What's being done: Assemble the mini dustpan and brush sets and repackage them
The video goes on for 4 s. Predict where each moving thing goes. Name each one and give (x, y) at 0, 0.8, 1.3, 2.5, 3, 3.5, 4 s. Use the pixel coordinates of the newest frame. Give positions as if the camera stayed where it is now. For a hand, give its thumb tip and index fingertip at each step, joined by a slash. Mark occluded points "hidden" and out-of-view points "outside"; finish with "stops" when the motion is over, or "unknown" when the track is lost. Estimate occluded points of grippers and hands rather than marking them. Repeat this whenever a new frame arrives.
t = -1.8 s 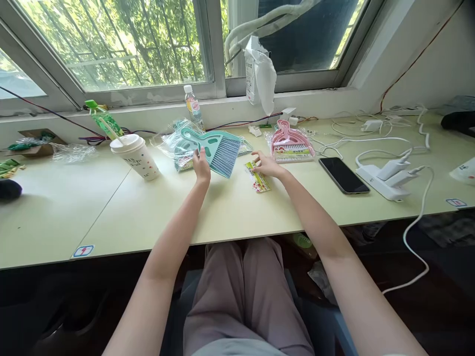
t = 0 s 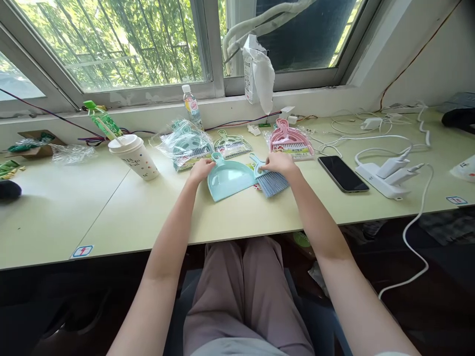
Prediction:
teal mini dustpan: (229, 178) (232, 179) (256, 185) (255, 185) (251, 178) (239, 156) (218, 151)
teal mini brush: (266, 175) (264, 171) (251, 177) (252, 178) (248, 173) (238, 154) (217, 149)
colorful label card: (259, 175) (259, 175) (259, 175) (259, 175) (259, 175) (259, 175) (249, 163)
left hand: (214, 164)/(211, 171) (218, 166)/(216, 171) (236, 173)/(235, 174) (230, 167)/(238, 165) (233, 161)/(234, 152) (230, 155)/(227, 150) (213, 154)/(209, 148)
right hand: (259, 168)/(267, 167) (258, 164)/(263, 163) (245, 172)/(250, 171) (243, 173)/(248, 170) (241, 168)/(246, 167) (256, 142)/(253, 145) (250, 170)/(244, 163)

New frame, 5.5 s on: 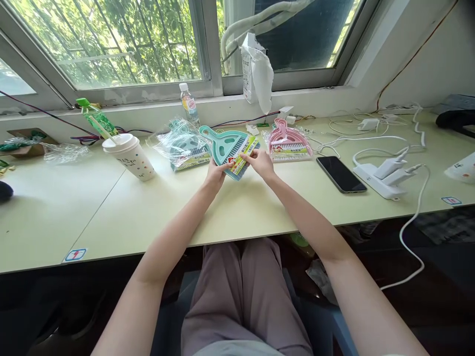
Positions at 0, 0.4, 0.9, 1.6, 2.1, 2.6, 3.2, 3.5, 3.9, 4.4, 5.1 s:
teal mini dustpan: (230, 150) (223, 149) (225, 149) (229, 148) (230, 149) (237, 145) (238, 150) (242, 149) (243, 150) (239, 155) (228, 159)
teal mini brush: (229, 148) (222, 147) (224, 147) (228, 146) (229, 147) (236, 143) (236, 148) (241, 147) (241, 148) (237, 153) (226, 158)
colorful label card: hidden (236, 155) (238, 154) (241, 155) (242, 156) (250, 150) (249, 154) (253, 152) (253, 152) (250, 157) (241, 158)
clear plastic bag: (174, 140) (174, 140) (174, 140) (174, 140) (174, 140) (175, 141) (184, 141) (188, 147) (191, 148) (188, 147) (190, 139)
left hand: (236, 162)/(222, 146) (229, 160)/(215, 144) (231, 161)/(217, 144) (233, 163)/(220, 144) (234, 162)/(222, 145) (211, 153)/(205, 142) (189, 158)/(195, 160) (187, 156)/(190, 153) (198, 161)/(206, 161) (202, 156)/(202, 147) (186, 152)/(189, 148)

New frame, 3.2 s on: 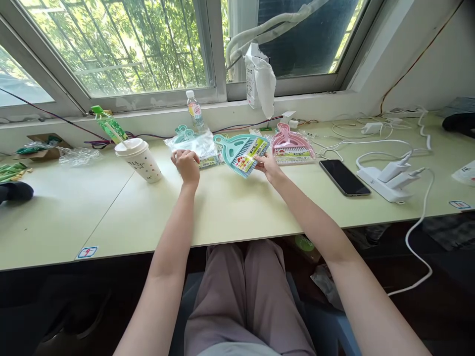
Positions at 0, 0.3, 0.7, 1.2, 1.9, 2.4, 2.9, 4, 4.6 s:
teal mini dustpan: (242, 153) (246, 152) (247, 154) (243, 158) (232, 161) (238, 156) (234, 153) (238, 146) (237, 147)
teal mini brush: (240, 151) (245, 150) (245, 152) (241, 156) (231, 160) (237, 154) (232, 151) (237, 144) (235, 145)
clear plastic bag: (191, 144) (194, 150) (197, 151) (194, 150) (196, 142) (205, 142) (223, 134) (236, 137) (236, 141)
left hand: (195, 160)/(201, 163) (193, 159)/(196, 156) (204, 164)/(211, 164) (207, 159)/(207, 150) (192, 155)/(194, 151) (206, 153)/(212, 147) (219, 152)/(218, 143) (233, 157)/(237, 155) (234, 157)/(236, 156)

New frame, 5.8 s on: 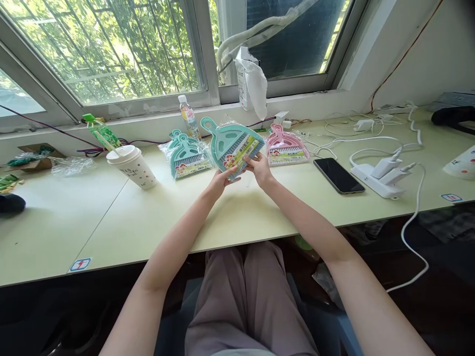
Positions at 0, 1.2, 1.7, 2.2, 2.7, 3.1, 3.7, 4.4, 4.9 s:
teal mini dustpan: (232, 146) (207, 181) (208, 184) (221, 152) (235, 145) stops
teal mini brush: (230, 144) (206, 181) (206, 184) (219, 151) (234, 143) stops
colorful label card: (242, 154) (226, 181) (227, 183) (234, 160) (243, 154) stops
clear plastic bag: (232, 144) (209, 181) (209, 184) (223, 150) (237, 144) stops
right hand: (241, 154)/(246, 153) (228, 180)/(224, 172) (229, 185)/(224, 176) (235, 159)/(237, 156) (243, 154)/(247, 152) (240, 157)/(244, 153) (237, 159)/(244, 154) (238, 158)/(246, 155) (241, 157)/(246, 156)

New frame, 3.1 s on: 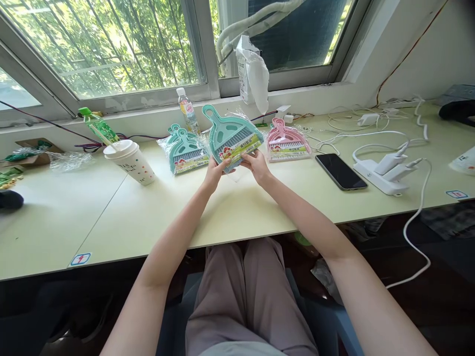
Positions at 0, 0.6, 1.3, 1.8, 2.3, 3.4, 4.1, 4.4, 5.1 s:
teal mini dustpan: (232, 138) (233, 139) (234, 139) (235, 141) (233, 139) (227, 147) (232, 152) stops
teal mini brush: (231, 136) (231, 137) (233, 137) (233, 139) (232, 137) (227, 145) (231, 150) stops
colorful label card: (240, 149) (240, 150) (242, 150) (243, 151) (241, 150) (234, 155) (236, 162) stops
clear plastic bag: (235, 137) (234, 138) (236, 139) (235, 141) (234, 139) (229, 146) (233, 152) stops
left hand: (232, 159)/(224, 147) (235, 160)/(226, 149) (236, 161)/(227, 151) (237, 162)/(228, 153) (234, 162)/(225, 151) (222, 162)/(219, 159) (225, 168)/(221, 160) (223, 157)/(228, 158) (222, 159)/(219, 160)
right hand: (240, 152)/(244, 148) (237, 155)/(244, 149) (238, 153)/(246, 151) (240, 152)/(246, 151) (243, 150)/(245, 152) (251, 146)/(250, 148) (249, 156)/(248, 153) stops

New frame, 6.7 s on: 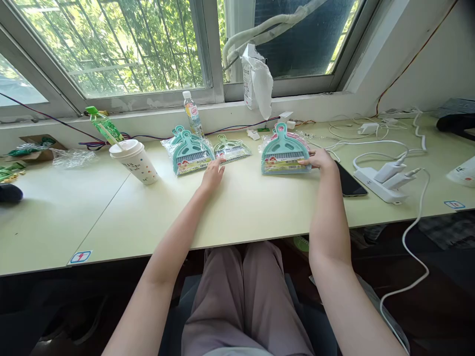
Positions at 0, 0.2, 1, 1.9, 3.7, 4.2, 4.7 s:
colorful label card: (286, 165) (289, 160) (288, 158) (296, 160) stops
clear plastic bag: (284, 153) (289, 150) (288, 148) (293, 150) stops
bagged green dustpan and brush set: (232, 149) (232, 149) (232, 149) (236, 155) (237, 152) (236, 155) (237, 166)
left hand: (224, 167)/(228, 162) (227, 174)/(230, 167) (225, 173)/(225, 168) (224, 157)/(229, 160) (223, 153)/(234, 157) (209, 149)/(219, 153) (222, 157)/(220, 158)
right hand: (294, 161)/(300, 158) (304, 157)/(309, 153) (310, 150)/(308, 142) (250, 157)/(245, 158) (251, 153)/(252, 147) (249, 153)/(252, 150) (248, 162)/(250, 155)

